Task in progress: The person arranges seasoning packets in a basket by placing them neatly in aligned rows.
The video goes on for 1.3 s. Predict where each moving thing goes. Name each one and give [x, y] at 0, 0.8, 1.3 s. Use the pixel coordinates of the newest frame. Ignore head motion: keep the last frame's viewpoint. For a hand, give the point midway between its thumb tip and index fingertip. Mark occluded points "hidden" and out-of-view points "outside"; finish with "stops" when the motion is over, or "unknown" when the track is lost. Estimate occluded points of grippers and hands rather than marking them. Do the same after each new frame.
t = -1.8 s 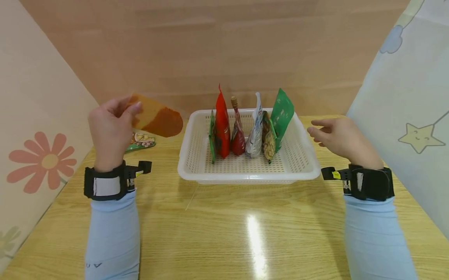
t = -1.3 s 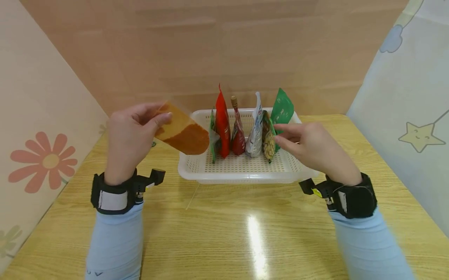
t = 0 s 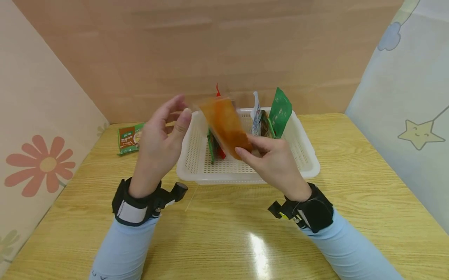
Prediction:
clear orange sauce packet: [226, 127] [214, 132] [207, 133]
left hand: [189, 103] [210, 118] [206, 127]
right hand: [240, 146] [238, 143] [228, 152]

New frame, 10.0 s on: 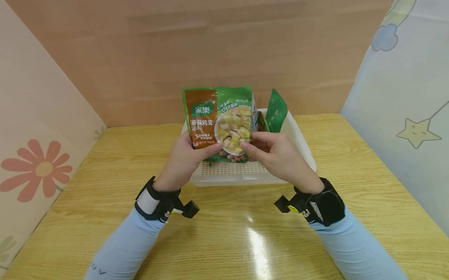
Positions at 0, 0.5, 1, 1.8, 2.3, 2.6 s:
green and brown soup mix packet: [220, 124] [225, 129] [224, 123] [209, 139] [201, 144] [197, 141]
left hand: [221, 136] [229, 141] [207, 128] [198, 120] [197, 136] [193, 135]
right hand: [244, 144] [241, 149] [245, 141] [234, 150] [217, 165] [215, 169]

